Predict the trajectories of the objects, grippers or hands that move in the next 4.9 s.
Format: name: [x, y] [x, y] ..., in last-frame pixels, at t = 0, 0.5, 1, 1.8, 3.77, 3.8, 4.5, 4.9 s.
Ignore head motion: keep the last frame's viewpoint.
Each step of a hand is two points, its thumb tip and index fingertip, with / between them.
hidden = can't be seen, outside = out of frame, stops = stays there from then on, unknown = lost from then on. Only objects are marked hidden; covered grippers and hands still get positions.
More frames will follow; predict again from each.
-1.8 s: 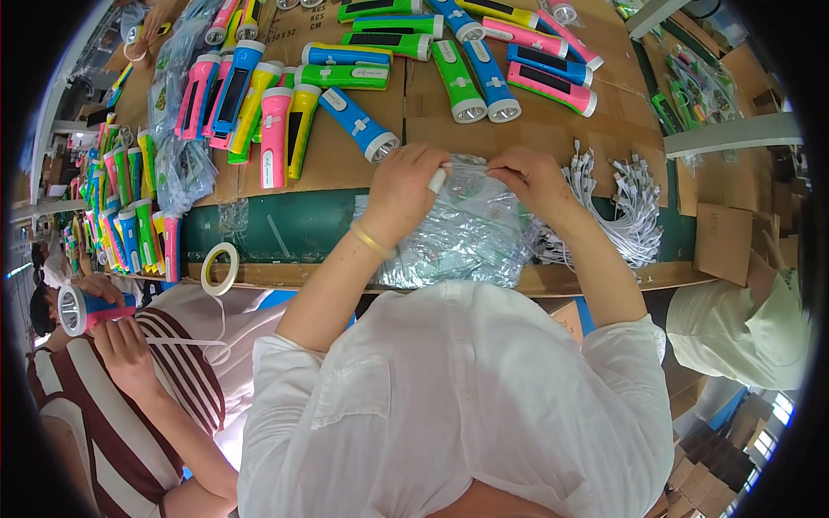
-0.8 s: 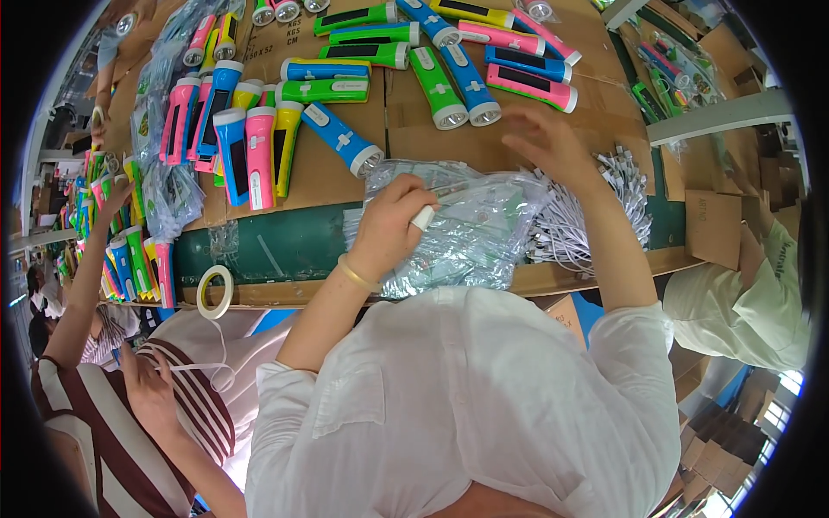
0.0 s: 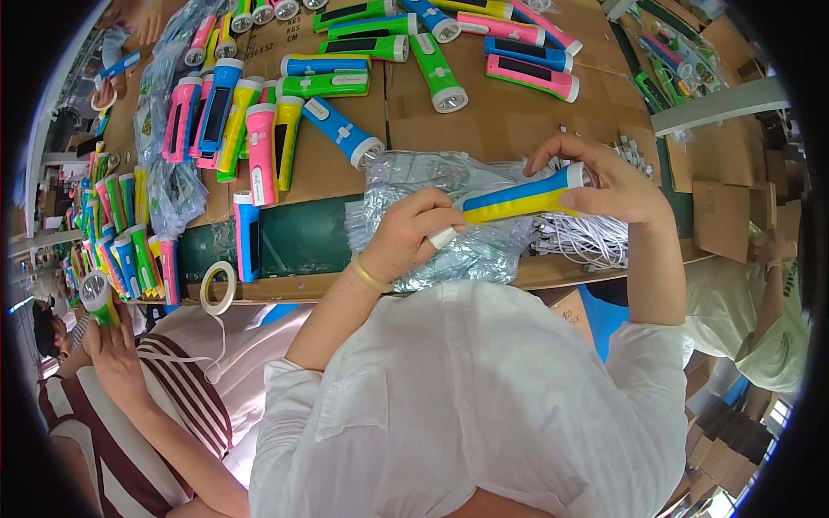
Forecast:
blue and yellow flashlight: [525, 197] [471, 175] [460, 229] [480, 226] [677, 50] [677, 50] hidden hidden
clear plastic bag: [486, 233] [478, 234] [473, 239] [481, 233] [682, 53] [688, 61] hidden hidden
clear plastic bag: hidden hidden hidden hidden [478, 203] [478, 203] [460, 206] [449, 205]
left hand: [453, 234]/[459, 226] [454, 226]/[454, 216] [433, 223]/[434, 216] [428, 222]/[426, 213] [440, 166]/[451, 150] [440, 167]/[450, 150] [445, 172]/[453, 161] [413, 185]/[412, 173]
right hand: [565, 202]/[540, 167] [483, 209]/[476, 171] [485, 233]/[476, 210] [643, 224]/[636, 230] [688, 68]/[681, 70] [678, 66]/[672, 65] [471, 167]/[469, 161] [464, 173]/[452, 160]

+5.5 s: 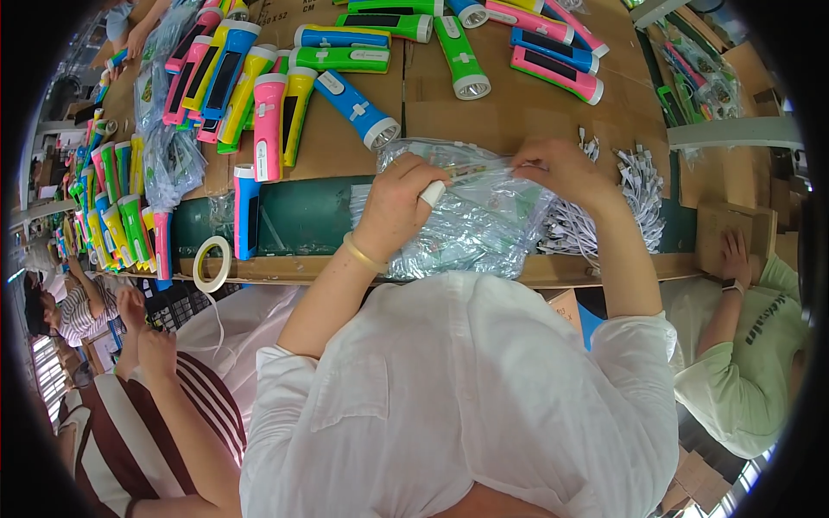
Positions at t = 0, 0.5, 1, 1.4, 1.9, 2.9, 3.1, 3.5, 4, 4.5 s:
blue and green flashlight: [356, 109] [353, 101] [541, 197] [479, 176] [485, 217] [492, 221] [490, 219] [491, 222] [493, 220] [467, 216]
clear plastic bag: [477, 201] [488, 225] [495, 234] [482, 231] [489, 229] [490, 229] [488, 227] [489, 230] [491, 227] [473, 227]
white USB cable: hidden hidden hidden hidden hidden [517, 211] [538, 203] [604, 177] [518, 198] [474, 206]
left hand: [436, 189]/[444, 178] [467, 238]/[479, 236] [456, 221]/[468, 217] [463, 216]/[467, 207] [438, 200]/[438, 193] [444, 209]/[442, 200] [441, 208]/[439, 201] [441, 218]/[438, 208] [445, 215]/[441, 205] [418, 201]/[413, 195]
right hand: [517, 177]/[512, 165] [380, 130]/[377, 87] [583, 202]/[565, 173] [495, 202]/[489, 164] [531, 217]/[528, 194] [563, 208]/[569, 218] [581, 198]/[583, 211] [630, 201]/[626, 218] [547, 227]/[557, 237] [497, 212]/[506, 208]

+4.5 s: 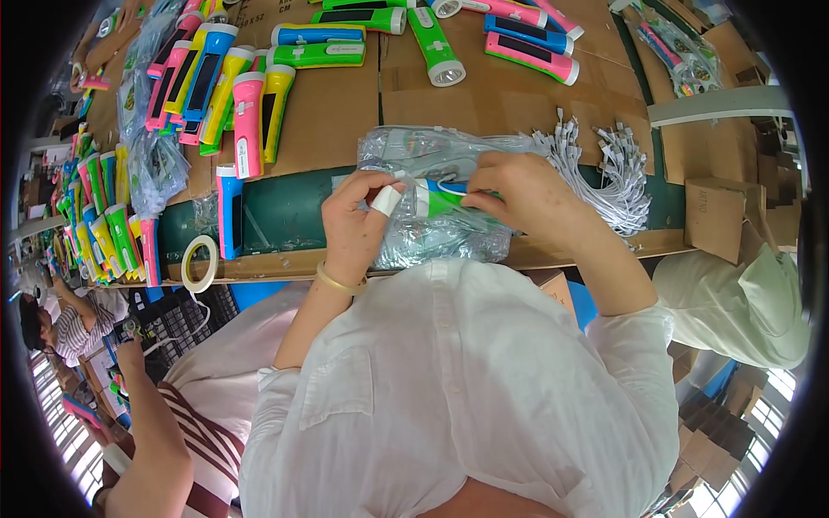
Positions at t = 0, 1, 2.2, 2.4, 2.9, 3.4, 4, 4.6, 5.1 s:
blue and green flashlight: [447, 198] [566, 72] hidden hidden hidden hidden hidden hidden hidden
clear plastic bag: [453, 210] [572, 69] hidden hidden hidden hidden hidden hidden hidden
blue and pink flashlight: [231, 211] [231, 211] [386, 62] [429, 41] [429, 44] [479, 48] [478, 55] stops
green and yellow flashlight: [317, 54] [317, 54] [317, 54] [317, 54] [322, 57] [415, 67] [460, 85] stops
blue and yellow flashlight: [317, 34] [317, 34] [317, 34] [317, 34] [298, 39] [391, 38] [455, 55] stops
pink and yellow flashlight: [249, 124] [249, 124] [249, 124] [249, 124] [249, 124] [256, 156] [238, 233] [238, 233] [277, 245]
yellow flashlight with black panel: [275, 113] [275, 113] [275, 113] [275, 113] [275, 113] [309, 112] [359, 140] [381, 118] [381, 118]
yellow and green flashlight: [224, 96] [224, 96] [224, 96] [224, 96] [224, 96] [269, 104] [315, 189] [295, 176] [344, 92]
blue flashlight with black panel: [207, 74] [207, 74] [207, 74] [207, 74] [207, 74] [257, 71] [296, 59] hidden hidden
pink flashlight with black panel: [167, 87] [167, 87] [167, 87] [173, 76] [189, 82] [210, 75] [305, 20] hidden hidden
left hand: [398, 187]/[392, 182] [414, 167]/[412, 146] [273, 73]/[251, 59] [175, 79]/[156, 86] [182, 78]/[169, 90] [204, 60]/[215, 64] [299, 19]/[276, 33] [259, 148]/[247, 124] [296, 263]/[287, 223]
right hand: [477, 193]/[485, 189] [624, 83]/[619, 86] [372, 93]/[389, 42] [420, 66]/[439, 16] [324, 77]/[310, 30] [409, 86]/[412, 31] [358, 160]/[338, 130] [339, 154]/[324, 118] [392, 127]/[374, 63]

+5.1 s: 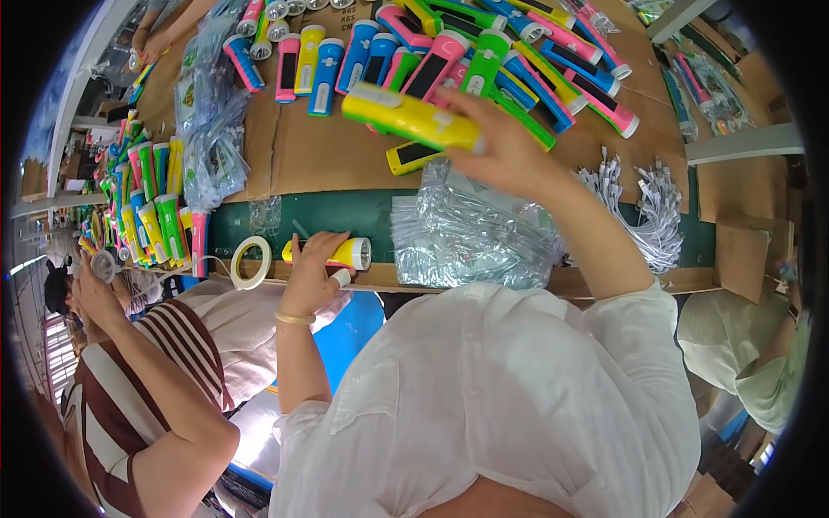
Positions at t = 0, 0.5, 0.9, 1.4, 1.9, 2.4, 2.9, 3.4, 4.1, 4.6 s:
clear plastic bag: [482, 218] [482, 218] [482, 218] [496, 217] [493, 217] [503, 241] [497, 253] [500, 253] [517, 258] [505, 268]
green and yellow flashlight: [525, 119] [525, 119] [525, 119] [525, 119] [525, 119] [525, 119] [525, 119] [525, 119] [504, 114] [547, 196]
pink and yellow flashlight: [330, 253] [397, 24] [338, 100] stops
yellow and green flashlight: [412, 119] [530, 77] [550, 73] stops
left hand: [348, 271]/[343, 234] [408, 38]/[383, 23] [469, 121]/[478, 102] [478, 185]/[479, 173] [481, 184]/[479, 173] [483, 225]/[492, 212] [470, 230]/[469, 218] [470, 237]/[472, 223] [489, 283]/[506, 281] [494, 263]/[503, 255]
right hand: [455, 157]/[442, 94] [568, 88]/[557, 58] [526, 180]/[529, 167] [515, 191]/[515, 172] [513, 195]/[516, 177] [510, 218]/[510, 210] [502, 235]/[487, 220] [506, 238]/[502, 228] [519, 140]/[524, 107] [545, 242]/[540, 197]

